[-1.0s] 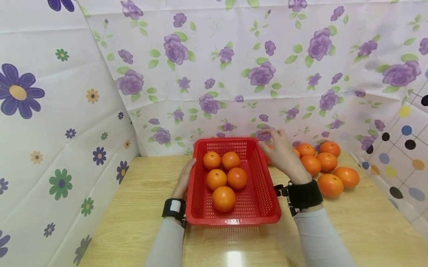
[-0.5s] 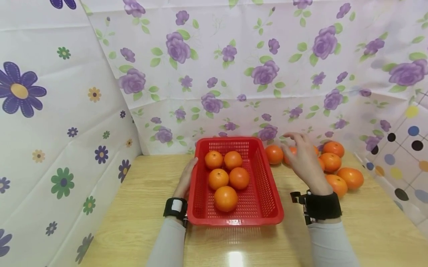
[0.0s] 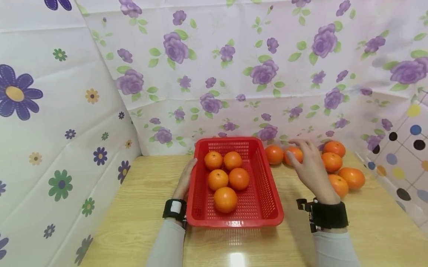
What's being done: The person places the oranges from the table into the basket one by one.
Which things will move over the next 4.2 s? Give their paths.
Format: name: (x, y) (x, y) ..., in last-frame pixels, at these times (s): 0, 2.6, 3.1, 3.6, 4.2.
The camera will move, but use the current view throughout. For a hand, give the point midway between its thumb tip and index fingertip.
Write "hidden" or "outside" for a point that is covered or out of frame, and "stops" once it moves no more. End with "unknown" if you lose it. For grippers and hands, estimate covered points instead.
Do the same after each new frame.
large orange: (338, 186) hidden hidden hidden (321, 172)

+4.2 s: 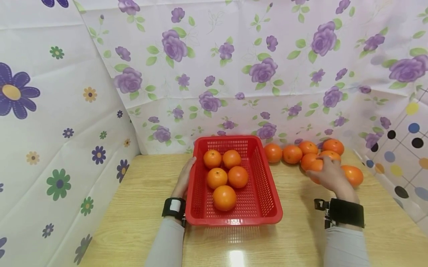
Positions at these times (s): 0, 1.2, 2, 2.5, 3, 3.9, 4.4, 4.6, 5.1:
large orange: (320, 171) (293, 159) (261, 162) (248, 175) (247, 185) (245, 196) stops
right hand: (305, 162) (282, 155) (250, 161) (236, 174) (233, 181) (237, 197) (232, 198) stops

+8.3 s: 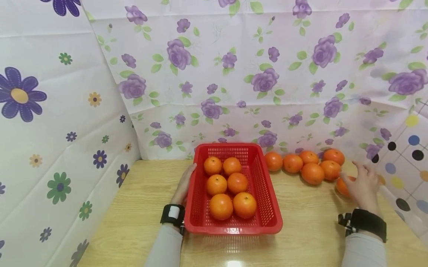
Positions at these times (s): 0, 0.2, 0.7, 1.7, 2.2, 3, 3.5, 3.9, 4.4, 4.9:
large orange: (348, 186) (348, 186) (346, 186) (347, 179) (332, 165) (294, 163) (288, 161) (274, 156) (248, 154) (233, 158)
right hand: (341, 166) (338, 167) (336, 172) (337, 171) (322, 159) (285, 159) (277, 157) (264, 152) (238, 153) (223, 157)

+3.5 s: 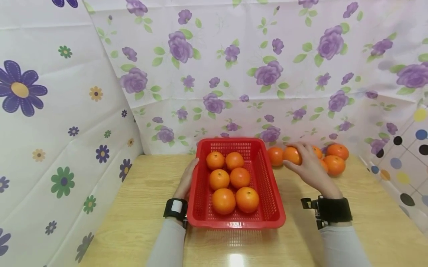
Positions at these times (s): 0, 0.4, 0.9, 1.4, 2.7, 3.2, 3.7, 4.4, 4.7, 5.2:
large orange: (292, 156) (278, 151) (251, 149) (236, 153) (228, 157) (228, 161) (230, 167) (231, 171) stops
right hand: (281, 153) (267, 148) (241, 149) (226, 153) (217, 156) (217, 161) (222, 163) (223, 165) (226, 159) (243, 139)

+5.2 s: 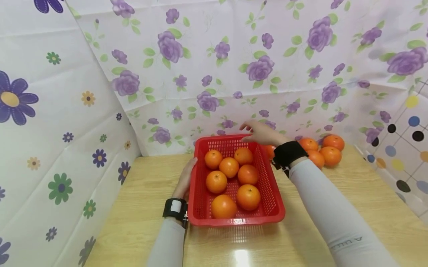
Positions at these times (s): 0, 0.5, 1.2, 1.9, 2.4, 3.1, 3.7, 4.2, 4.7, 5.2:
small reddish orange: (270, 152) (270, 152) (270, 152) (270, 152) (272, 150) (271, 150) hidden hidden (270, 141) (270, 138)
right hand: (238, 136) (252, 128) (268, 127) (267, 142) (265, 144) (260, 148) (259, 146) (258, 147) (259, 144) (262, 139)

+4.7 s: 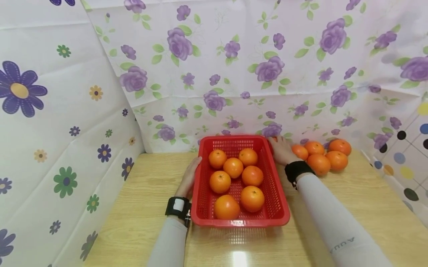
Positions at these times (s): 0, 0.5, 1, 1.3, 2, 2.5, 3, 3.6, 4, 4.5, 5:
small reddish orange: (276, 143) (277, 140) (279, 136) (278, 134) (272, 131) (262, 131) (251, 139) (242, 153) (237, 164) (234, 176) (234, 182)
right hand: (264, 145) (268, 141) (270, 137) (270, 135) (264, 131) (254, 132) (243, 140) (234, 155) (230, 165) (228, 177) (227, 183)

